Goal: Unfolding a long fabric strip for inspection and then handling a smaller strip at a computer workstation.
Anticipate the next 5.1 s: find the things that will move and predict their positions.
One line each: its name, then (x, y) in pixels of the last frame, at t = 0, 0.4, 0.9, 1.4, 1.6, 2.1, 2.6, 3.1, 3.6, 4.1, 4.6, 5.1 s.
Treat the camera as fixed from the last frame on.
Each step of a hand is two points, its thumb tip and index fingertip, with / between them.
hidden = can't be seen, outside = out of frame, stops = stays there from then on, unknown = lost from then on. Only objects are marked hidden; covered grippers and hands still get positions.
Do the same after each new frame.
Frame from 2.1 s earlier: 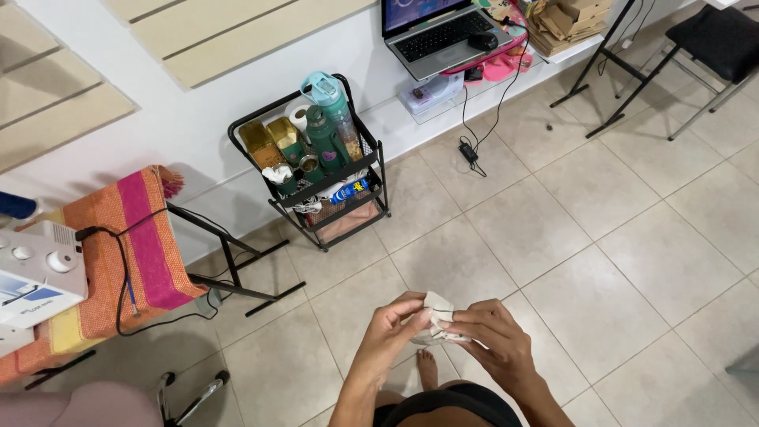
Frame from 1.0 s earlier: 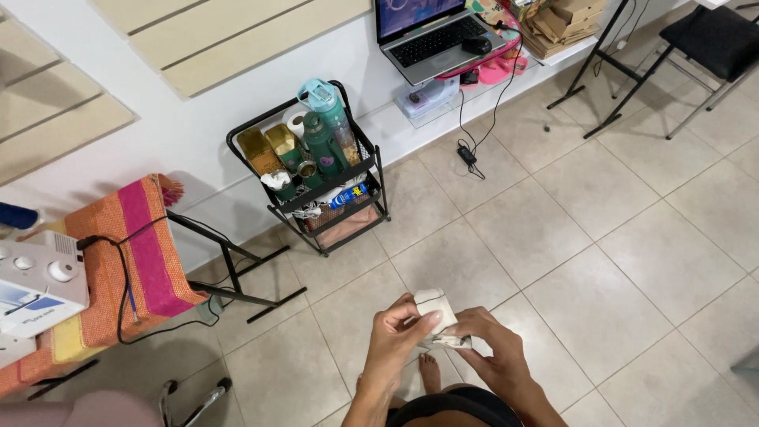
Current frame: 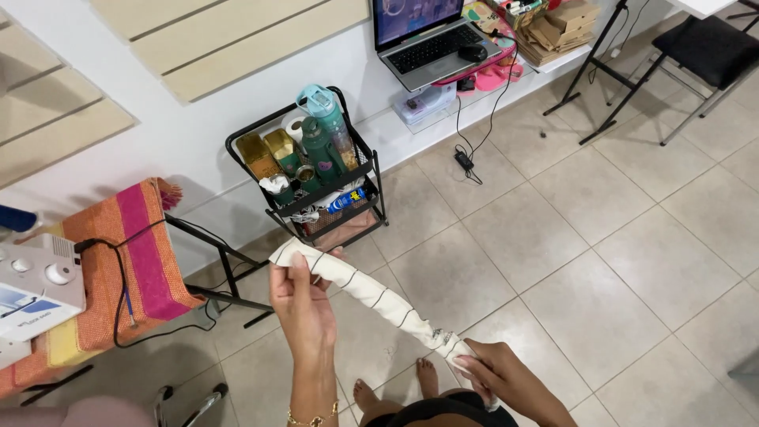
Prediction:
long cream fabric strip with thin dark stripes: (382, 300) (347, 294) (326, 298) (316, 261) (408, 313) (438, 309) (437, 306) (433, 311) (432, 314) (437, 315) (435, 316) (441, 320)
left hand: (295, 256)/(298, 244) (203, 249)/(206, 238) (123, 244)/(127, 241) (402, 303)/(406, 296) (417, 309)/(421, 314) (447, 320)/(449, 324) (429, 302)/(439, 300) (445, 318)/(452, 312) (430, 302)/(436, 304) (444, 320)/(450, 311) (430, 307)/(438, 308) (438, 326)/(446, 328)
right hand: (453, 357)/(474, 379) (486, 364)/(487, 378) (523, 371)/(539, 395) (446, 350)/(461, 300) (415, 335)/(436, 304) (436, 324)/(436, 307) (440, 332)/(432, 316) (445, 335)/(443, 312) (443, 337)/(441, 329) (444, 335)/(441, 312) (441, 343)/(436, 333) (441, 339)/(432, 317)

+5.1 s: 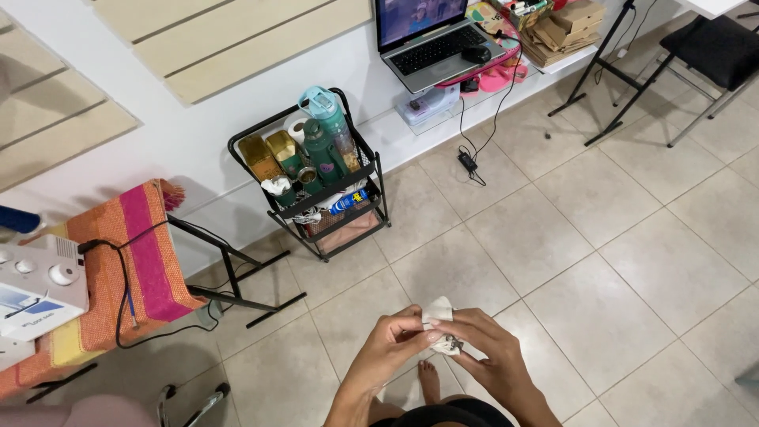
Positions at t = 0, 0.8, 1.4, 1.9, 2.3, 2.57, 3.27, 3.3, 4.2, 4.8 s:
long cream fabric strip with thin dark stripes: (441, 327) (435, 313) (435, 314) (435, 318) (413, 310) (389, 310) (440, 316) (440, 317) (422, 315) (436, 315)
left hand: (439, 334)/(446, 336) (443, 326)/(441, 333) (436, 316)/(434, 329) (446, 326)/(450, 321) (428, 318)/(424, 318) (365, 298)/(361, 279) (455, 336)/(443, 349) (457, 339)/(439, 351) (457, 325)/(458, 320) (457, 337)/(447, 316)
right hand: (441, 347)/(432, 325) (447, 341)/(440, 320) (443, 347)/(442, 332) (445, 348)/(454, 334) (442, 343)/(446, 358) (456, 354)/(470, 385) (443, 356)/(446, 331) (444, 353)/(446, 332) (450, 355)/(449, 343) (458, 351)/(458, 335)

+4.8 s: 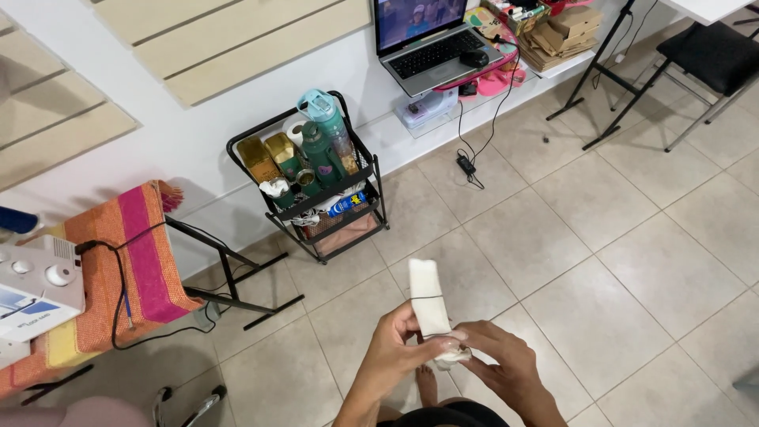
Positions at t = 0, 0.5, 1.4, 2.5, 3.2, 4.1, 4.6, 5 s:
long cream fabric strip with thin dark stripes: (432, 318) (447, 317) (448, 328) (459, 333) (456, 350) (447, 344) (432, 337) (421, 333)
left hand: (453, 339)/(443, 319) (444, 325)/(440, 335) (456, 339)/(443, 343) (449, 342)/(462, 330) (452, 337)/(455, 328) (440, 335)/(435, 339) (387, 308)/(385, 310) (358, 298)/(355, 297)
right hand: (454, 354)/(454, 338) (449, 353)/(445, 343) (453, 353)/(447, 344) (460, 338)/(460, 323) (462, 359)/(461, 348) (442, 351)/(444, 371) (452, 360)/(462, 390) (468, 381)/(460, 389)

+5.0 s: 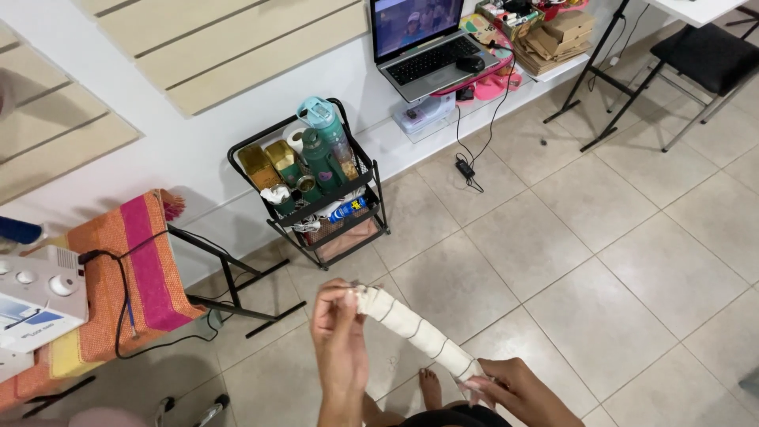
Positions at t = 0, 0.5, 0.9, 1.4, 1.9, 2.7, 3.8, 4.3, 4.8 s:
long cream fabric strip with thin dark stripes: (421, 333) (445, 350) (434, 345) (465, 344) (485, 343) (428, 308) (367, 273) (415, 288) (428, 250)
left hand: (357, 300)/(355, 299) (434, 335)/(434, 340) (402, 320)/(401, 321) (455, 330)/(454, 336) (480, 335)/(477, 329) (358, 267)/(368, 237) (262, 261)/(295, 206) (291, 255)/(306, 261) (295, 251)/(320, 232)
right hand: (469, 381)/(462, 389) (431, 378)/(430, 364) (453, 367)/(449, 387) (461, 343)/(454, 367) (479, 344)/(481, 369) (451, 335)/(457, 356) (476, 314)/(475, 310) (504, 324)/(504, 333) (530, 290)/(510, 268)

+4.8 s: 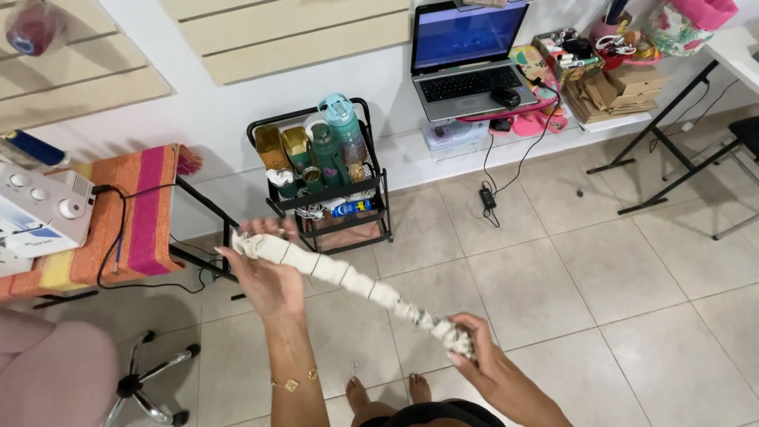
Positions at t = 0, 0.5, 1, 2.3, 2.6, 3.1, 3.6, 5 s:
long cream fabric strip with thin dark stripes: (358, 283) (413, 315) (388, 299) (349, 290) (366, 303) (373, 304) (396, 313) (383, 307)
left hand: (226, 248)/(257, 236) (365, 270)/(375, 278) (335, 265)/(342, 277) (228, 254)/(238, 252) (186, 261)/(214, 256) (138, 241)/(183, 215) (193, 221)/(226, 244) (291, 229)/(303, 256)
right hand: (448, 356)/(444, 326) (431, 326)/(440, 317) (466, 339)/(474, 323) (491, 332)/(489, 331) (535, 339)/(531, 328) (626, 322)/(606, 297) (575, 356)/(562, 319) (425, 345)/(442, 363)

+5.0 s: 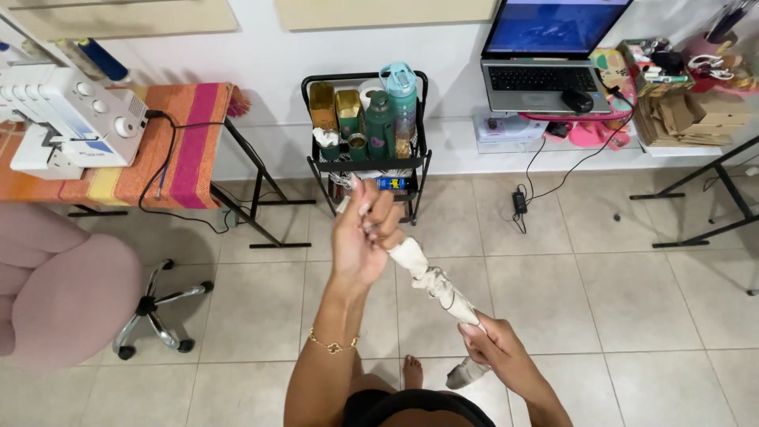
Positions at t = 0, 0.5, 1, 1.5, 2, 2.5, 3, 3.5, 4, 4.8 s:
long cream fabric strip with thin dark stripes: (434, 282) (397, 258) (413, 264) (412, 279) (461, 309) (505, 355) (446, 296) (458, 292) (438, 305) (465, 288)
left hand: (363, 184)/(371, 214) (253, 140)/(271, 176) (198, 133)/(217, 166) (114, 147)/(121, 173) (304, 209)/(333, 185) (473, 257)/(486, 275) (400, 207)/(408, 234) (438, 242)/(463, 257) (331, 180)/(347, 208) (453, 249)/(484, 260)
right hand: (461, 328)/(474, 349) (526, 348)/(536, 371) (597, 376)/(593, 395) (660, 380)/(639, 393) (600, 373)/(580, 344) unknown

